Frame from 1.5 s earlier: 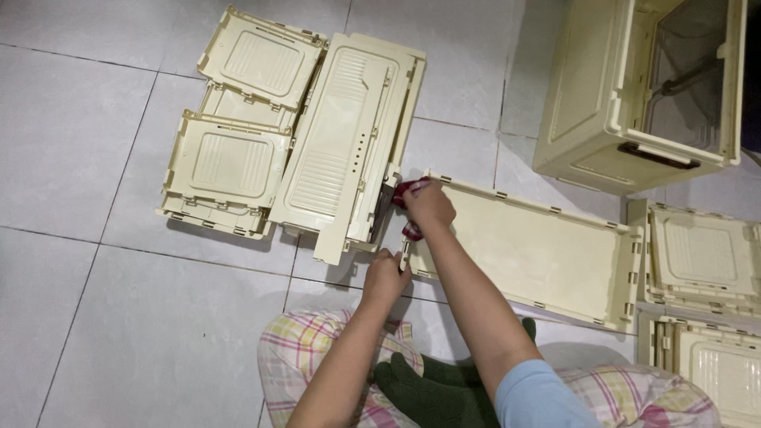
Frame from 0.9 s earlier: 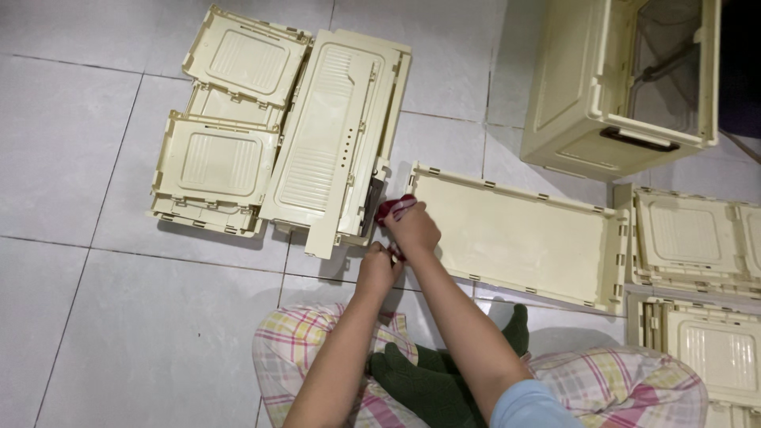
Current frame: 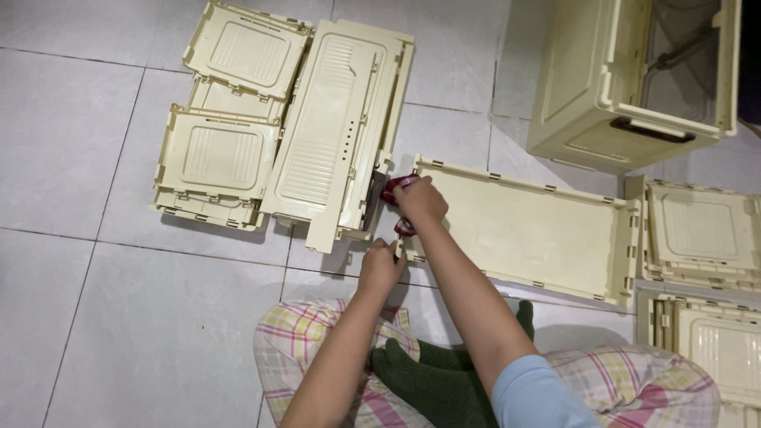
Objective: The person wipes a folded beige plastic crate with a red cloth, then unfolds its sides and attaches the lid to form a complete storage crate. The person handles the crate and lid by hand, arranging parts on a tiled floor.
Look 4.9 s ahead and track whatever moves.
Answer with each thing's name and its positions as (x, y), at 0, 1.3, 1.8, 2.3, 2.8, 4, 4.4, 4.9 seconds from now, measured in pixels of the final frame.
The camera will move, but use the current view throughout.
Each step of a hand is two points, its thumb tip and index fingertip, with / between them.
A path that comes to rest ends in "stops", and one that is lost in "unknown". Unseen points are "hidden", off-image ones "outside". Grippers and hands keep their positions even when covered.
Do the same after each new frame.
red cloth: (402, 197) (440, 204) (486, 219) (546, 236) (497, 244) (615, 273) (710, 298) (717, 299)
beige rectangular crate base panel: (521, 233) (516, 232) (516, 232) (516, 232) (516, 232) (566, 271) (564, 270) (554, 282)
left hand: (403, 255)/(397, 245) (401, 248)/(397, 224) (401, 249)/(403, 212) (424, 251)/(433, 228) (441, 275)/(448, 270) (513, 254)/(486, 252) (520, 281)/(480, 252) (507, 278)/(470, 248)
right hand: (394, 190)/(424, 189) (412, 205)/(419, 178) (465, 222)/(476, 197) (526, 232)/(544, 209) (476, 258)/(484, 229) (568, 262)/(573, 254) (689, 269)/(690, 270) (697, 268)/(694, 275)

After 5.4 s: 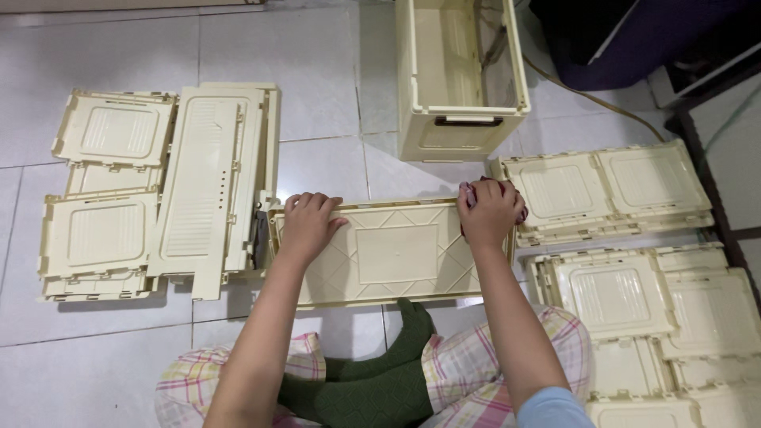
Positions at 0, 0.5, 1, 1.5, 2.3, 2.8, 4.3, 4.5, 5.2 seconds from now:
red cloth: (490, 200) (475, 198) (479, 204) (394, 217) (431, 212) (346, 216) (331, 233) (304, 241) (372, 254)
left hand: (345, 220)/(339, 199) (349, 210)/(340, 197) (297, 226)/(282, 211) (290, 232)/(284, 213) stops
right hand: (464, 189)/(473, 188) (453, 207)/(465, 185) (456, 205)/(473, 186) (373, 226)/(385, 202) (418, 220)/(426, 202) (330, 229)/(334, 205) (318, 250)/(323, 224) (292, 258)/(291, 235) (371, 267)/(361, 248)

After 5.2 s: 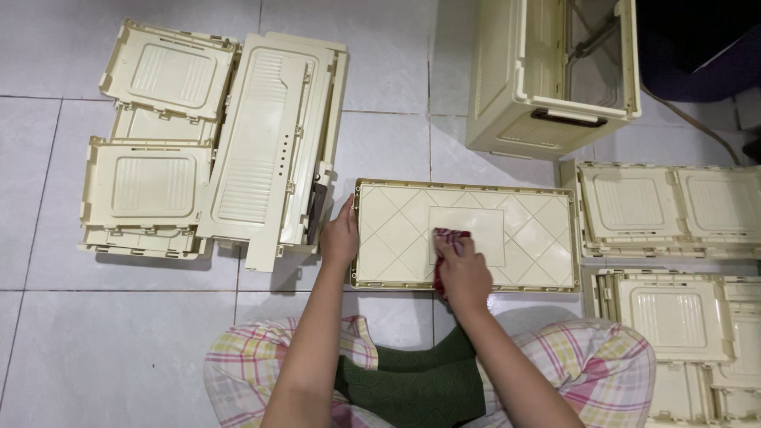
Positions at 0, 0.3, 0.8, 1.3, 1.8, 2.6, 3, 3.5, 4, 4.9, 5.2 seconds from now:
red cloth: (449, 250) (452, 243) (383, 236) (422, 244) (510, 252) (454, 237) (524, 232) (478, 220) (475, 209) (568, 213) (519, 214)
left hand: (353, 212)/(353, 195) (352, 212)/(351, 194) (352, 211)/(352, 194) (353, 211)/(352, 191) (353, 218)/(366, 197) (427, 238)/(417, 207) (428, 238)/(415, 207) (427, 237)/(415, 206) (424, 235)/(413, 204) (449, 240)/(449, 213) (484, 255)/(474, 220)
right hand: (446, 263)/(438, 241) (434, 257)/(444, 231) (370, 257)/(370, 228) (420, 261)/(412, 238) (502, 265)/(501, 241) (433, 243)/(431, 227) (505, 237)/(510, 218) (459, 225)/(463, 209) (455, 221)/(456, 200) (548, 219)/(557, 204) (495, 226)/(500, 207)

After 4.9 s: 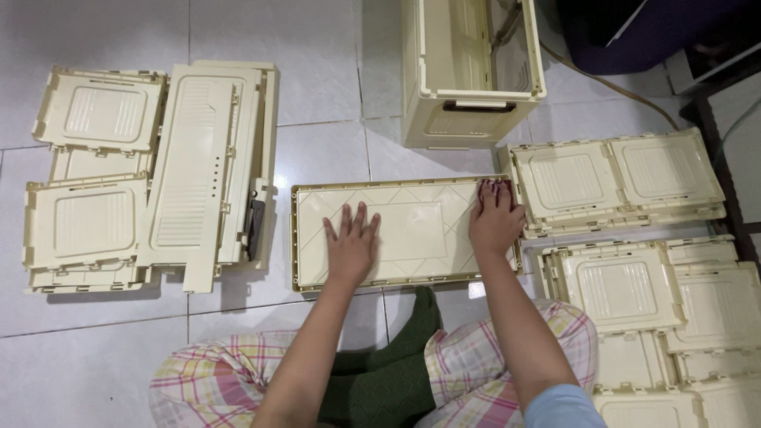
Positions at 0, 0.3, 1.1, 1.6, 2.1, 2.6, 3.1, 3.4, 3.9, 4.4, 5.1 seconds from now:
red cloth: (496, 196) (447, 204) (497, 198) (454, 212) (447, 214) (509, 220) (448, 233) (431, 234) (491, 231) (483, 238) (480, 198)
left hand: (383, 238)/(380, 212) (418, 248)/(405, 215) (417, 249)/(406, 214) (416, 248)/(405, 214) stops
right hand: (478, 204)/(485, 189) (427, 218)/(428, 199) (490, 203)/(487, 188) (433, 230)/(439, 205) (441, 231)/(434, 211) (502, 238)/(504, 209) (425, 263)/(440, 223) (421, 263)/(417, 227) (478, 250)/(477, 216) (472, 251)/(474, 225) (466, 214)/(472, 188)

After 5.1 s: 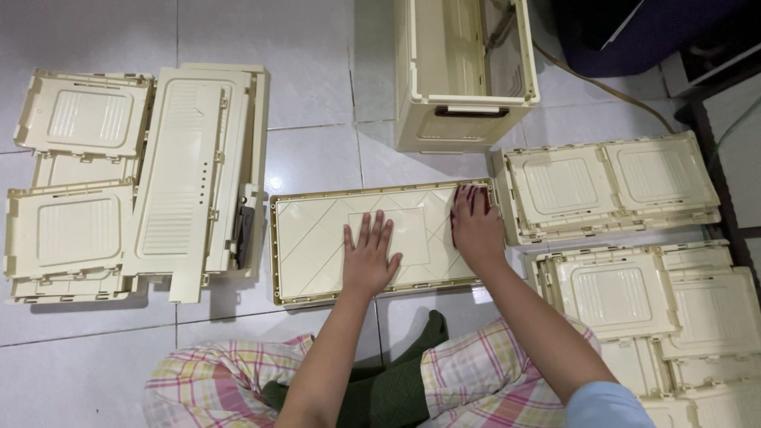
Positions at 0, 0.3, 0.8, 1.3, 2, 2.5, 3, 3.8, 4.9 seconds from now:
red cloth: (471, 204) (451, 250) (443, 216) (439, 199) (423, 241) (420, 195) (414, 221) (399, 265) (372, 230)
left hand: (399, 254)/(388, 220) (399, 255)/(388, 220) (398, 255)/(389, 222) (398, 255)/(388, 221) (398, 255)/(388, 221) (397, 254)/(386, 221) (385, 246)/(376, 217) (356, 246)/(344, 218) (344, 244)/(343, 218)
right hand: (456, 220)/(463, 194) (442, 277)/(443, 247) (432, 224)/(435, 200) (426, 209)/(436, 184) (410, 255)/(418, 229) (403, 199)/(411, 178) (404, 241)/(402, 220) (389, 290)/(381, 271) (368, 255)/(361, 233)

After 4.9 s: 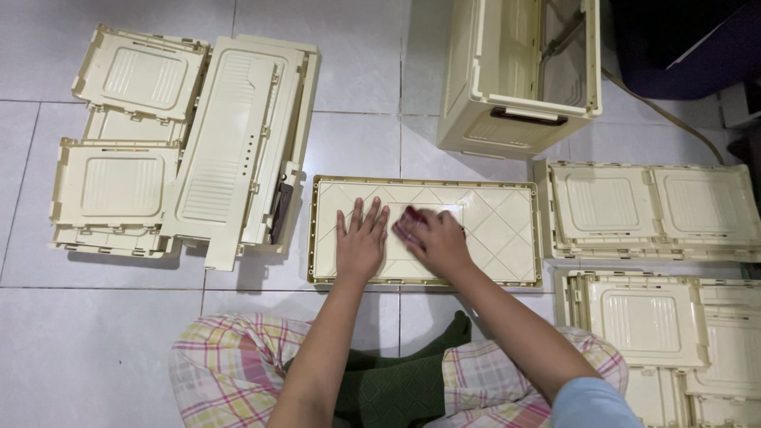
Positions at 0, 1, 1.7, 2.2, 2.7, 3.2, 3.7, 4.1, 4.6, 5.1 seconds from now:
red cloth: (416, 222) (412, 188) (405, 215) (402, 258) (392, 241) (394, 189) (375, 220) (361, 267) (347, 219) (353, 182)
left hand: (385, 232)/(387, 207) (384, 234)/(384, 208) (381, 231)/(375, 205) (361, 228)/(338, 204) (332, 218)/(309, 198) (327, 219)/(308, 200) (325, 218)/(307, 198) (323, 217)/(302, 197) (314, 219)/(310, 204) (310, 218)/(310, 203)
right hand: (409, 247)/(405, 224) (399, 200)/(395, 183) (398, 228)/(390, 212) (400, 282)/(388, 268) (386, 259)/(377, 247) (380, 195)/(378, 179) (366, 236)/(360, 221) (354, 292)/(346, 278) (338, 232)/(334, 222) (342, 194)/(340, 176)

